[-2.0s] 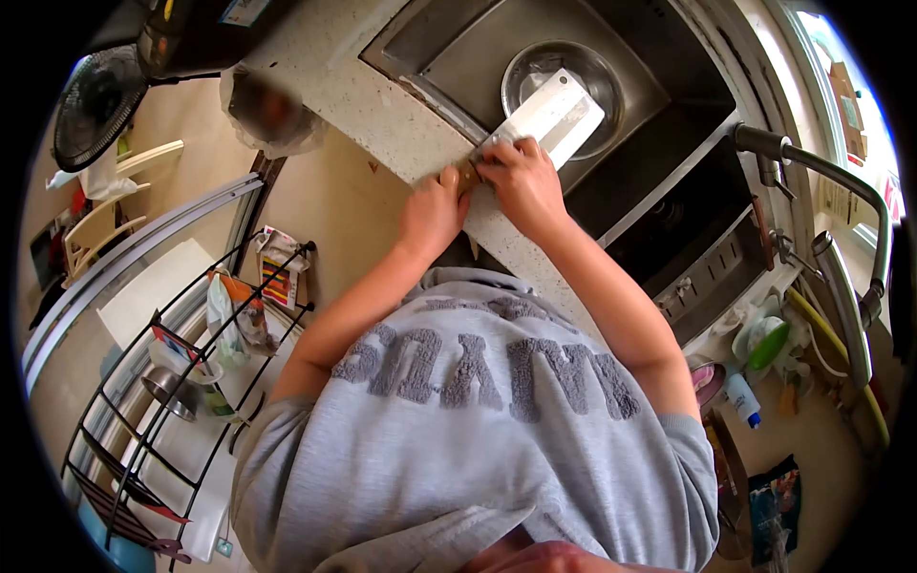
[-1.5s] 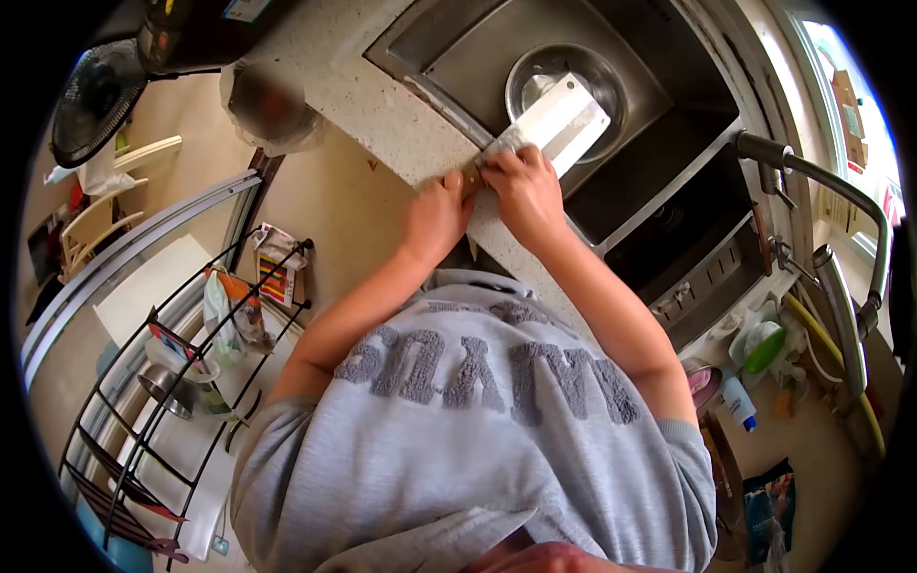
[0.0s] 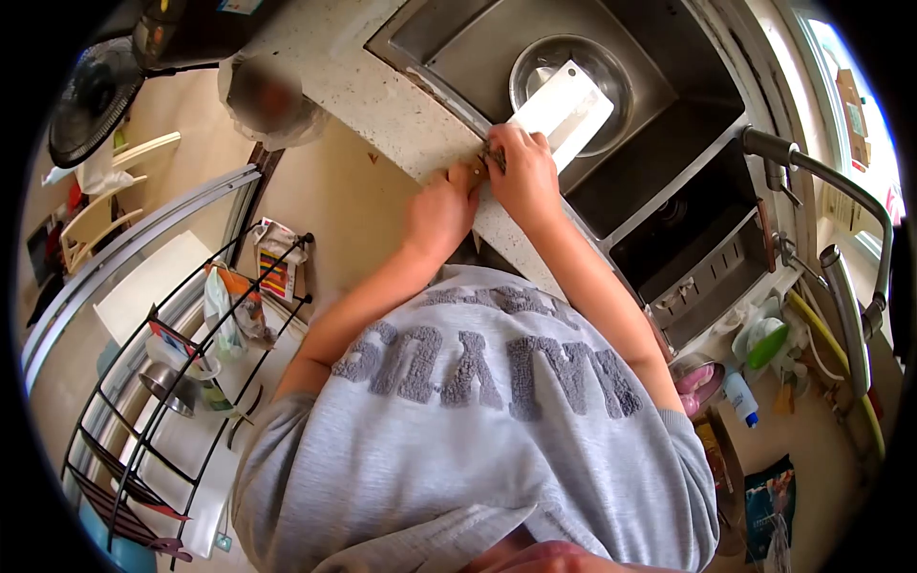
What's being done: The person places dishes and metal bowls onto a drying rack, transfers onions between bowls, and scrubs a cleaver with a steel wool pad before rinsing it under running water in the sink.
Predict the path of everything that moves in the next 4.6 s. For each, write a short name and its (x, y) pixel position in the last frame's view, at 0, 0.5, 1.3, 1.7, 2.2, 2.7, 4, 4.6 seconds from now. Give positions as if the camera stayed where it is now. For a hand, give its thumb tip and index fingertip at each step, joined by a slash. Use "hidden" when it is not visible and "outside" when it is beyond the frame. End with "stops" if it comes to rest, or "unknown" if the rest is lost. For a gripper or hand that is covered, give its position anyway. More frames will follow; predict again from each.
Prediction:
cleaver with wooden handle: (545, 126) (543, 122) (545, 121) (543, 121) (542, 122) (537, 128) (521, 136) (529, 127)
steel wool pad: (496, 155) (501, 159) (498, 154) (502, 160) (504, 166) (517, 191) (525, 191) (512, 172)
left hand: (473, 191)/(456, 179) (472, 190)/(455, 176) (472, 191)/(454, 177) (473, 187)/(455, 178) (474, 187)/(456, 178) (477, 189)/(455, 178) (485, 199)/(477, 219) (488, 196)/(466, 209)
right hand: (499, 160)/(494, 145) (497, 160)/(501, 140) (493, 153)/(499, 137) (495, 159)/(499, 143) (500, 167)/(505, 150) (512, 189)/(519, 177) (521, 200)/(525, 179) (508, 173)/(509, 164)

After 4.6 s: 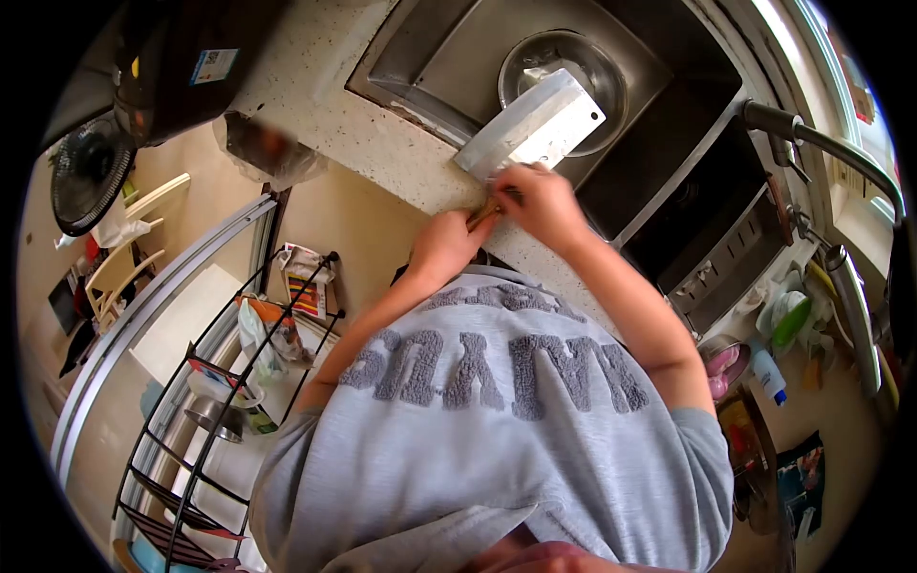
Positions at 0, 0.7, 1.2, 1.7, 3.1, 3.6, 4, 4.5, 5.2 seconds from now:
cleaver with wooden handle: (521, 142) (524, 135) (489, 108) (553, 79) (558, 69) (536, 29) (551, 37) (557, 56) (574, 31)
steel wool pad: (509, 195) (489, 183) (508, 140) (525, 101) (573, 99) (588, 126) (607, 83) (588, 70) (626, 72)
left hand: (491, 218)/(472, 231) (496, 217)/(479, 232) (461, 184)/(430, 201) (501, 149)/(462, 159) (556, 109)/(567, 125) (551, 59)/(555, 75) (562, 83)/(568, 95) (550, 104)/(553, 114) (533, 79)/(512, 78)
right hand: (506, 195)/(505, 188) (479, 183)/(481, 174) (564, 94)/(576, 85) (515, 111)/(526, 85) (575, 70)/(560, 71) (564, 124)/(582, 109) (588, 81)/(606, 81) (569, 66)/(586, 58) (601, 62)/(612, 65)

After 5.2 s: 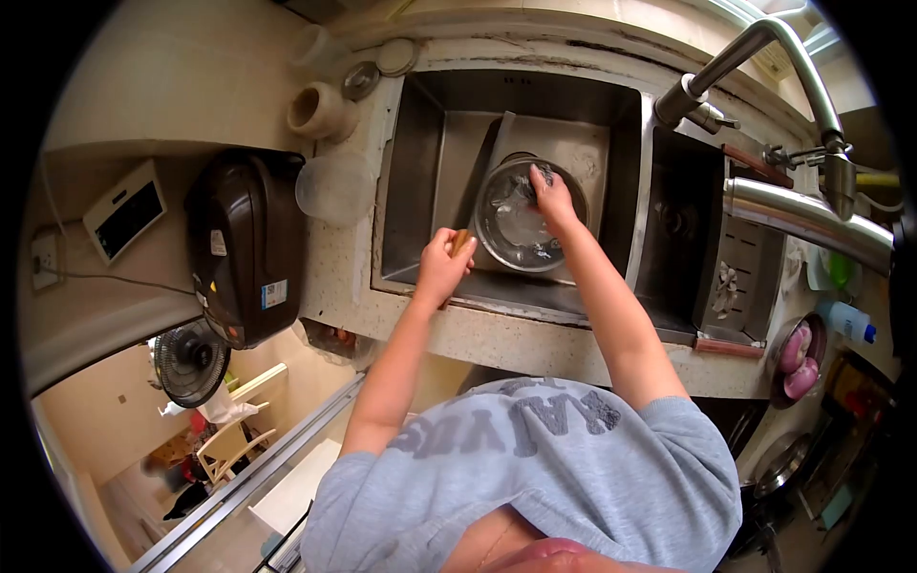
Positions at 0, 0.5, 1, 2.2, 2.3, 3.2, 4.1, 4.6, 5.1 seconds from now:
cleaver with wooden handle: (480, 179) (468, 177) (459, 197) (570, 206) (577, 198) (644, 201) (610, 249) (661, 204) (572, 221)
steel wool pad: (540, 176) (463, 221) (529, 185) hidden hidden (524, 205) stops
metal faucet lever: (726, 122) (726, 122) (726, 122) (710, 108) (709, 107) (721, 121) hidden hidden (715, 113)
left hand: (471, 236)/(462, 240) (448, 222)/(470, 236) (447, 259)/(460, 263) (565, 261)/(577, 259) (571, 256)/(583, 254) (629, 263)/(642, 265) (564, 334)/(559, 305) (596, 272)/(598, 242) (523, 313)/(518, 282)
right hand: (525, 180)/(540, 172) (460, 234)/(471, 202) (528, 199)/(541, 174) (710, 108)/(711, 106) (711, 111)/(712, 105) (739, 161)/(735, 160) (650, 251)/(643, 247) (723, 209)/(702, 201) (708, 103)/(704, 99)

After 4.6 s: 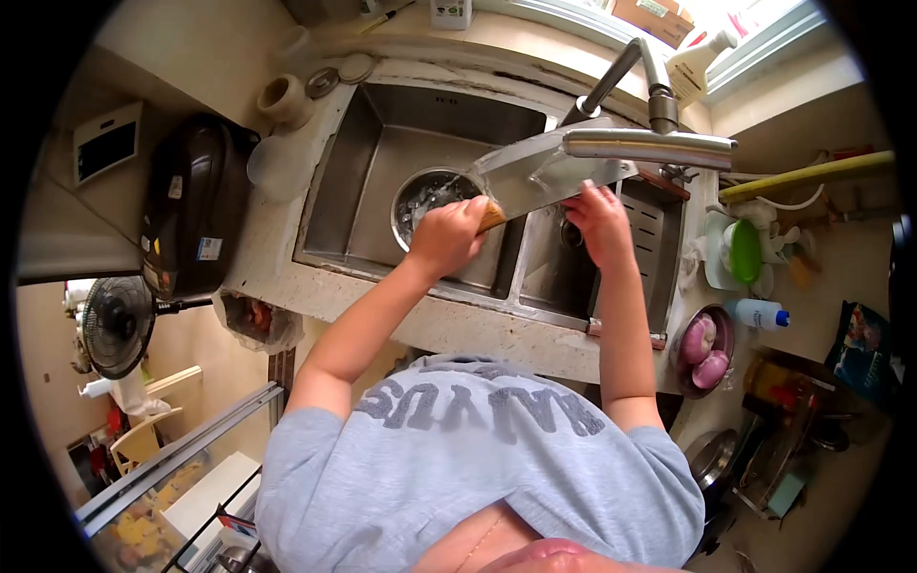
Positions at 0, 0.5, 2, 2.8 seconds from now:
cleaver with wooden handle: (536, 176) (463, 190) (430, 125) (419, 33)
metal faucet lever: hidden (608, 128) (545, 145) hidden
left hand: (481, 232)/(482, 203) (418, 262)/(415, 234) (404, 229)/(346, 175) (352, 262)/(341, 237)
right hand: (591, 180)/(575, 178) (601, 120)/(602, 121) (372, 197)/(384, 200) (377, 122)/(387, 153)

